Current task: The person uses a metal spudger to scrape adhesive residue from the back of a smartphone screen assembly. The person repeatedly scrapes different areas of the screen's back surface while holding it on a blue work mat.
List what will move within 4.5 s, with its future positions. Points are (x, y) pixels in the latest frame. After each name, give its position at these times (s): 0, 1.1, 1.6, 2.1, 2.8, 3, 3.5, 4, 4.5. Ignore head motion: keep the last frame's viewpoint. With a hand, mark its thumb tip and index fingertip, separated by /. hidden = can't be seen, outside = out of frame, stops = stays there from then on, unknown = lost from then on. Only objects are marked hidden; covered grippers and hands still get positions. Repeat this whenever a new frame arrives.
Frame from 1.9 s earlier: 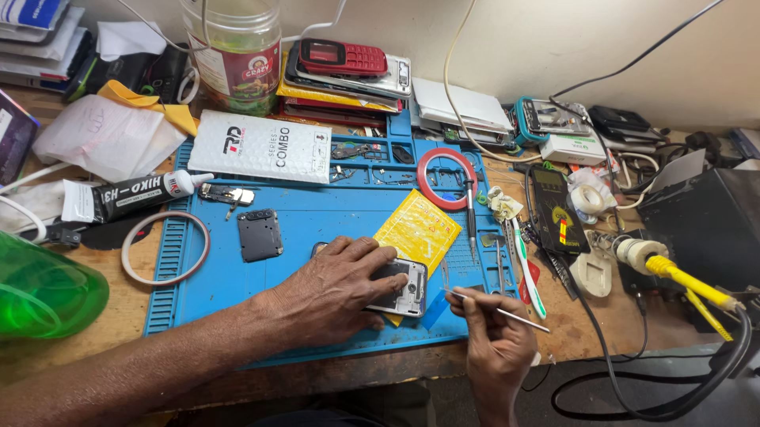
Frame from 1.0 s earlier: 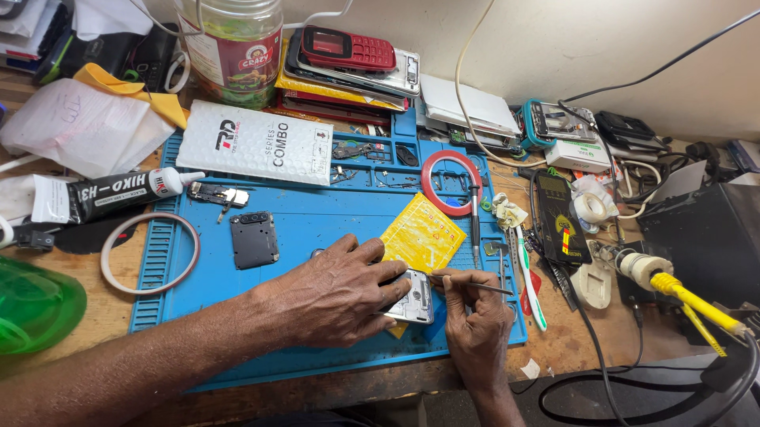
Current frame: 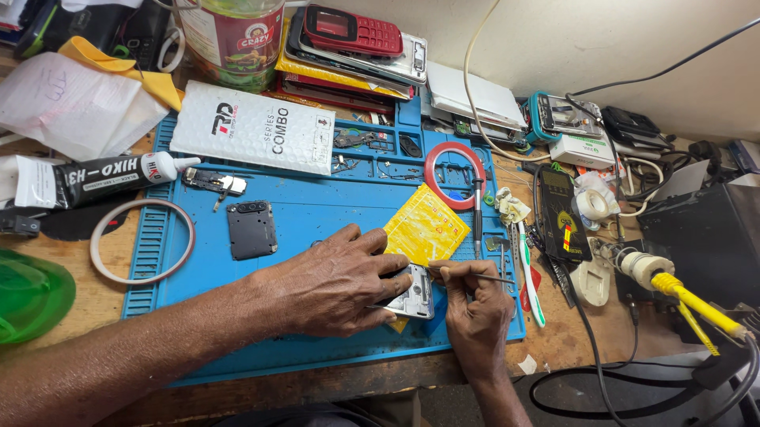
metal spudger: (474, 275) (465, 270) (474, 273) (468, 273) (465, 269) (466, 267) (453, 270) (451, 265) (456, 287)
right hand: (445, 272)/(451, 271) (436, 269)/(441, 267) (446, 270)/(454, 268) (444, 271)/(452, 270) (442, 269)/(449, 266) (447, 271)/(450, 268) (441, 275)/(443, 266) (442, 274)/(445, 269) (447, 301)/(447, 292)

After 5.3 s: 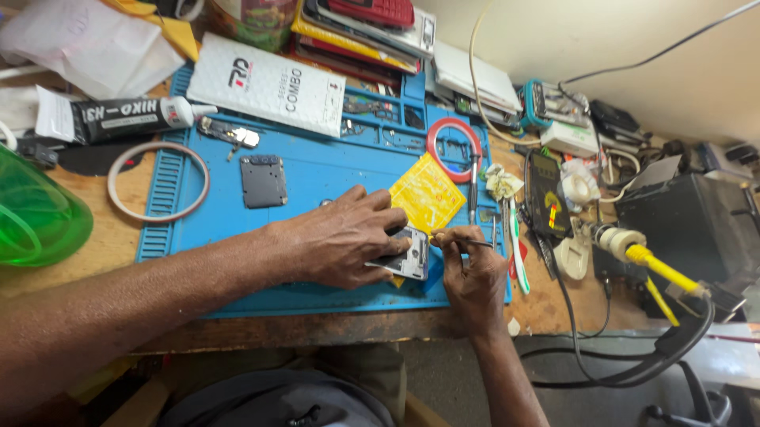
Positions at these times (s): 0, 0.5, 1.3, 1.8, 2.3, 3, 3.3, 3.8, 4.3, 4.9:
right hand: (445, 240)/(446, 238) (439, 236)/(442, 236) (435, 233)/(437, 232) (432, 232)/(437, 230) (433, 226)/(441, 229) stops

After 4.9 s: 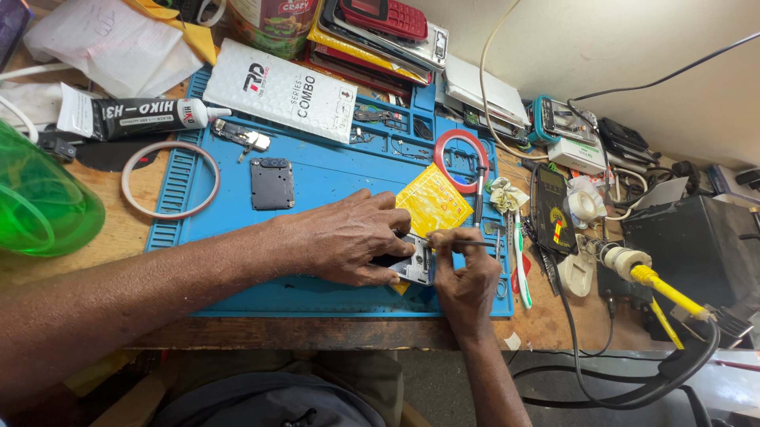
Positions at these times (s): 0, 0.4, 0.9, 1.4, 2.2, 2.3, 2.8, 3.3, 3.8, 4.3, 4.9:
smartphone screen frame: (405, 259) (404, 259) (375, 251) (384, 255) (403, 266) stops
metal spudger: (460, 243) (462, 238) (455, 231) (441, 218) (458, 245) (461, 242) (457, 243) (460, 241) (448, 245) (455, 241) (449, 242)
yellow padded envelope: (429, 208) (429, 208) (429, 208) (420, 202) stops
left hand: (394, 285)/(404, 259) (389, 284)/(405, 259) (359, 290)/(375, 226) (380, 290)/(381, 242) (393, 312)/(371, 264) (391, 312)/(369, 262) (393, 311)/(375, 261) (393, 312)/(367, 266) (393, 309)/(372, 262) stops
right hand: (435, 234)/(442, 235) (439, 233)/(448, 235) (432, 231)/(440, 231) (427, 224)/(431, 223) (427, 235)/(432, 234) (430, 233)/(434, 236) (424, 236)/(429, 237) (427, 233)/(432, 234) (417, 234)/(421, 237) (424, 233)/(430, 235) (418, 235)/(424, 236)

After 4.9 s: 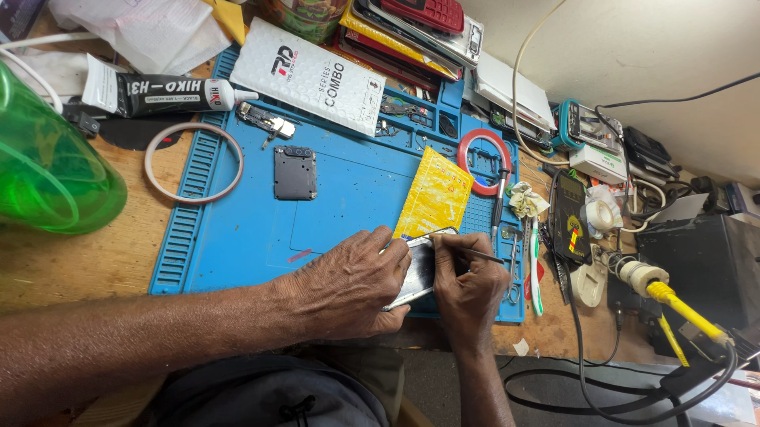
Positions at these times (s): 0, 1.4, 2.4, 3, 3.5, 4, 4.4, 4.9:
smartphone screen frame: (414, 269) (396, 276) (396, 277) (396, 276) (400, 274) (404, 277) (407, 279) (422, 241)
metal spudger: (467, 250) (453, 265) (452, 245) (445, 250) (468, 248) (468, 242) (475, 243) (485, 208)
left hand: (403, 314)/(386, 263) (388, 324)/(372, 271) (384, 325)/(375, 267) (379, 326)/(372, 272) (381, 323)/(374, 269) (376, 315)/(388, 254) (378, 314)/(396, 254) (406, 273)/(401, 230)
right hand: (436, 239)/(442, 241) (422, 247)/(428, 249) (418, 240)/(427, 242) (422, 241)/(425, 240) (438, 240)/(442, 242) (440, 235)/(447, 236) (448, 235)/(453, 237) (456, 204)/(464, 206)

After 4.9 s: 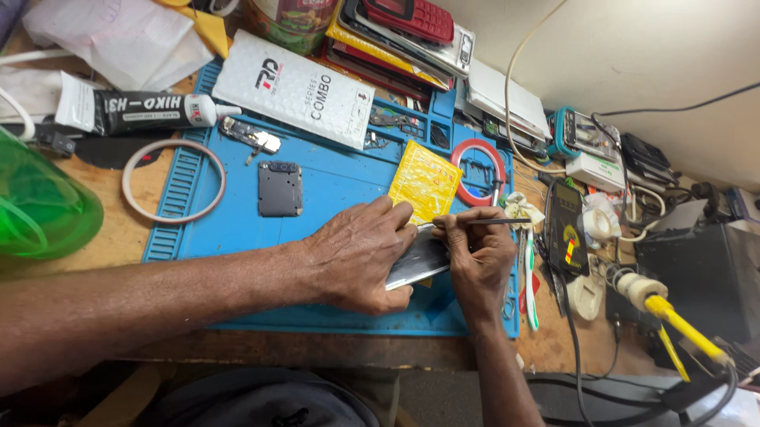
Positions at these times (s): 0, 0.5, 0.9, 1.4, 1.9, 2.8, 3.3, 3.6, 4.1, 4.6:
smartphone screen frame: (414, 257) (411, 234) (407, 235) stops
metal spudger: (480, 222) (474, 208) (467, 202) (463, 202) (465, 202) (465, 204) (470, 204) (461, 209) (451, 220) (485, 211)
left hand: (399, 290)/(394, 246) (404, 270)/(399, 216) (404, 270)/(392, 219) (402, 268)/(387, 223) (400, 267)/(387, 223) (394, 271)/(390, 222) (393, 274)/(391, 222) (389, 275)/(388, 225) (390, 275)/(391, 223) (388, 278)/(386, 227)
right hand: (450, 218)/(458, 220) (444, 201)/(453, 201) (438, 201)/(444, 200) (434, 201)/(440, 200) (434, 202)/(441, 201) (435, 200)/(445, 201) (441, 200)/(449, 200) (438, 203)/(441, 202) (434, 217)/(435, 211) (452, 207)/(456, 209)

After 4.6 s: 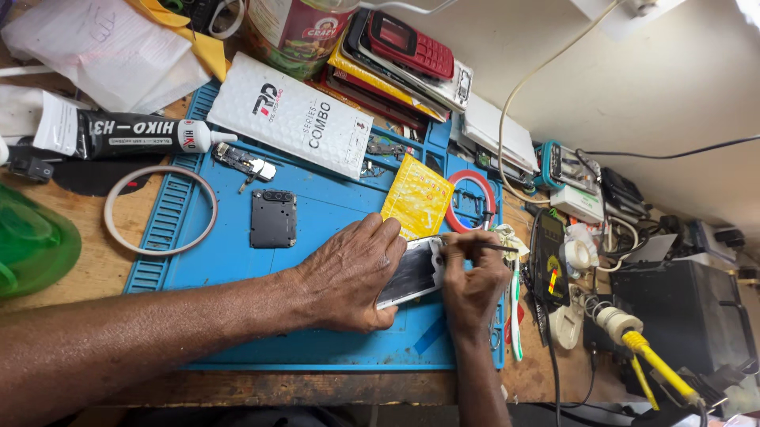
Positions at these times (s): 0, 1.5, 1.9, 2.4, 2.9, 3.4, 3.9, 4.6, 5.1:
smartphone screen frame: (405, 273) (411, 271) (412, 270) (412, 269) (410, 268) (398, 263) (402, 254) (396, 257) (393, 260)
metal spudger: (483, 246) (484, 242) (481, 239) (493, 239) (480, 235) (500, 321) stops
crumpled pale cloth: (511, 241) (511, 241) (511, 241) (511, 241) (511, 241) (511, 241) (545, 240) (476, 248) (444, 252)
left hand: (384, 313)/(383, 259) (394, 307)/(389, 254) (394, 308)/(391, 253) (390, 303)/(391, 251) (392, 305)/(393, 249) (365, 288)/(405, 238) (367, 277)/(386, 231) (364, 280)/(384, 211) (364, 282)/(389, 200)
right hand: (450, 239)/(454, 241) (452, 235)/(459, 237) (447, 233)/(453, 240) (459, 231)/(464, 238) (450, 231)/(455, 234) (487, 285)/(487, 276) (548, 251)/(550, 241) (473, 253)/(479, 244) (446, 249)/(448, 244)

